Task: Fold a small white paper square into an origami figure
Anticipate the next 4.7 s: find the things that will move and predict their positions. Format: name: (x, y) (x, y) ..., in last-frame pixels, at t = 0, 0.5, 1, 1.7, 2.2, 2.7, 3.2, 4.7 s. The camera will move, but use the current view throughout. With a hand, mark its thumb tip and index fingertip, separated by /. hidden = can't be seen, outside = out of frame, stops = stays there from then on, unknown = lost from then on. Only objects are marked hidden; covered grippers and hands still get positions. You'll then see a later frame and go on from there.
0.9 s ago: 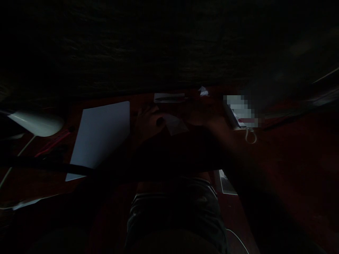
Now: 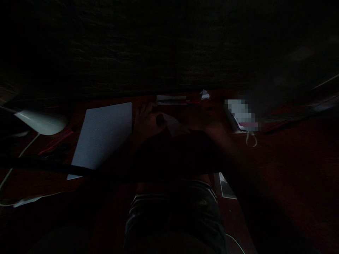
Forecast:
small white origami paper: (175, 126) (174, 126) (174, 126) (175, 126) (174, 125) (175, 126) (174, 126) (167, 125)
right hand: (180, 118)/(180, 123) (181, 118)/(182, 120) (175, 119)/(172, 116) (177, 120)/(175, 122) (180, 119)/(182, 119) (178, 121)/(182, 119) (177, 120)/(172, 119) (174, 115)/(173, 114)

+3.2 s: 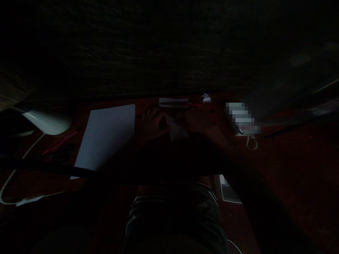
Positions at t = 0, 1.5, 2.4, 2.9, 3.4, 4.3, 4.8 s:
small white origami paper: (176, 128) (169, 126) (171, 129) stops
left hand: (171, 128)/(166, 116) (166, 121)/(165, 121) (165, 125)/(177, 125) (173, 131)/(176, 129) stops

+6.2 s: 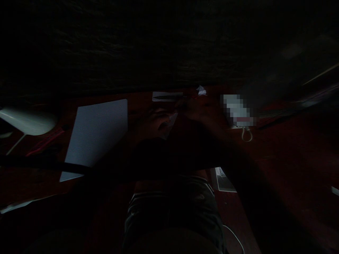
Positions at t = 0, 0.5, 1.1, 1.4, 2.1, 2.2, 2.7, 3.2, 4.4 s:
left hand: (167, 126)/(172, 124) (165, 126)/(170, 120) (164, 128)/(167, 113) (161, 127)/(164, 117) (155, 120)/(155, 122) (155, 120)/(154, 122) (168, 128)/(174, 123) (169, 128)/(174, 125) (165, 126)/(166, 121)

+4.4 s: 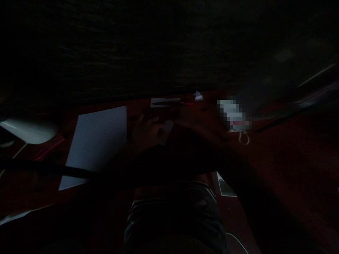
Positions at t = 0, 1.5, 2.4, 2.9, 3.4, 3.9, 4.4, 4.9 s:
small white origami paper: (165, 131) (166, 131) (165, 131) (164, 131) (163, 131) (163, 132) (164, 131) (161, 125)
left hand: (164, 131)/(165, 126) (162, 131)/(166, 128) (161, 131)/(164, 127) (163, 131)/(168, 119) (161, 127)/(160, 126) (155, 126)/(154, 130) (161, 127)/(161, 123) (157, 120)/(157, 123)
right hand: (171, 118)/(168, 117) (175, 116)/(172, 113) (174, 114)/(170, 114) (172, 118)/(170, 114) (171, 118)/(170, 114) (172, 119)/(171, 114) (172, 117)/(169, 115) (163, 123)/(165, 114)

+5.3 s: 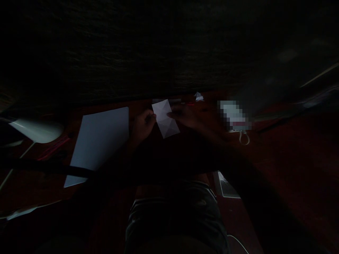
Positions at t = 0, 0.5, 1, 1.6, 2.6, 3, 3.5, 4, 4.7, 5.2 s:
small white origami paper: (166, 119) (166, 123) (167, 125) (167, 128) (167, 128) (167, 130) (167, 128) (165, 125) (160, 127) (161, 122)
left hand: (156, 115)/(154, 120) (157, 117)/(157, 114) (158, 119)/(159, 115) (157, 120)/(157, 116) (162, 119)/(158, 115) (162, 116)/(155, 121) (153, 108)/(152, 119) (160, 121)/(161, 112) (161, 117)/(157, 113) (159, 116)/(156, 112)
right hand: (165, 115)/(166, 116) (164, 119)/(162, 118) (164, 119)/(162, 118) (163, 120)/(159, 118) (161, 119)/(166, 121) (159, 121)/(164, 123) (160, 117)/(172, 120) (161, 114)/(171, 120) (159, 121)/(167, 123) (160, 118)/(165, 118)

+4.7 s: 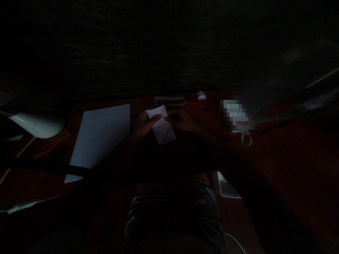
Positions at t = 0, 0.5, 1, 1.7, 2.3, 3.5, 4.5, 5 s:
small white origami paper: (162, 125) (162, 120) (164, 115) (165, 112) (165, 109) (166, 111) (164, 119) (164, 119)
left hand: (163, 116)/(159, 111) (161, 114)/(158, 110) (163, 114)/(160, 110) (158, 111)/(156, 109) (158, 111)/(159, 109) (158, 111)/(155, 111) (156, 114)/(153, 112) (163, 115)/(158, 114)
right hand: (161, 119)/(168, 122) (162, 116)/(167, 116) (163, 110)/(169, 113) (166, 109)/(174, 107) (162, 111)/(165, 111) (163, 113)/(164, 113) (168, 111)/(166, 113) (169, 108)/(163, 109)

